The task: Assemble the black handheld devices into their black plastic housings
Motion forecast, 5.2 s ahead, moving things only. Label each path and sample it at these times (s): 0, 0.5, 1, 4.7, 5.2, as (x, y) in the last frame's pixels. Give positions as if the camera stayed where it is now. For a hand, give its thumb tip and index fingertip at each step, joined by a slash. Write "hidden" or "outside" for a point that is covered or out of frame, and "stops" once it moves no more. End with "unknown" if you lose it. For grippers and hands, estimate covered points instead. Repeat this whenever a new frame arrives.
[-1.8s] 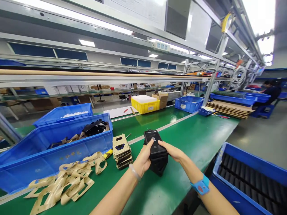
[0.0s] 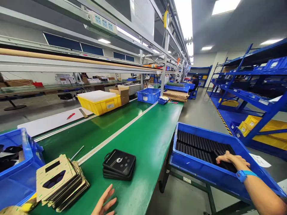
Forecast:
stack of assembled black devices: (211, 152) (227, 157) hidden hidden hidden
small stack of assembled black devices: (119, 164) (119, 164) (120, 166) (254, 169) (256, 170)

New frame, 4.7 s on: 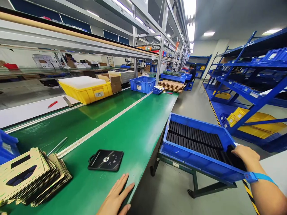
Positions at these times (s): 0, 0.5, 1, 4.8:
small stack of assembled black devices: (235, 157) (237, 158) (194, 129) hidden
left hand: (124, 200)/(135, 184) (125, 199)/(135, 183) (124, 207)/(134, 185) unknown
right hand: (234, 149)/(237, 151) (234, 147)/(236, 149) (200, 129)/(201, 129) unknown

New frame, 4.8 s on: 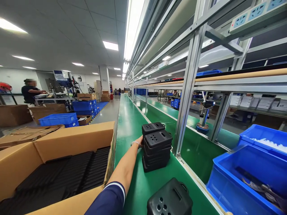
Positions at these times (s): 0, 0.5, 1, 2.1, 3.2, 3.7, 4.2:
tall double stack of black plastic housings: (156, 145) (159, 158) (160, 163) stops
black plastic housing: (170, 199) (170, 199) (170, 199) (170, 199) (181, 210) outside hidden
left hand: (151, 135)/(152, 138) (152, 143)/(154, 145) (129, 117)/(130, 119) unknown

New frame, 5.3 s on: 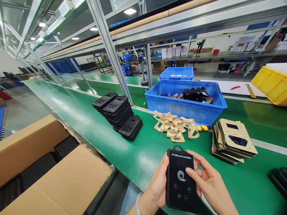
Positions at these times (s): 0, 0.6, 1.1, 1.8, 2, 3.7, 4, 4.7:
black plastic housing: (181, 180) (180, 179) (179, 179) (178, 179) (177, 178) outside outside outside
black faceplate with logo: (181, 178) (181, 178) (179, 178) (178, 178) (177, 177) outside outside outside
black faceplate with logo: (236, 136) (236, 136) (236, 136) (236, 136) (236, 136) (236, 136) (236, 136) (224, 140)
left hand: (168, 155)/(178, 156) (166, 156)/(169, 146) (173, 161)/(169, 147) (171, 161)/(166, 144) (171, 161)/(167, 145) (166, 174)/(167, 156) unknown
right hand: (187, 165)/(187, 151) (187, 167)/(187, 150) (185, 169)/(186, 151) (184, 170)/(186, 151) (188, 166)/(187, 150) outside outside (242, 152)/(234, 139)

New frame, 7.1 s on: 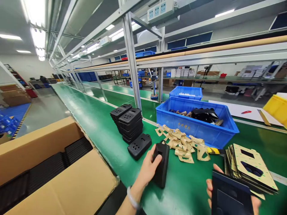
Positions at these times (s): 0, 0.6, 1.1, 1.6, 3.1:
black plastic housing: (161, 164) (191, 206) (191, 207) (192, 208) (192, 206)
left hand: (163, 157)/(156, 145) (179, 177)/(188, 182) (179, 176)/(189, 183) (177, 175)/(189, 181) (185, 180)/(181, 170)

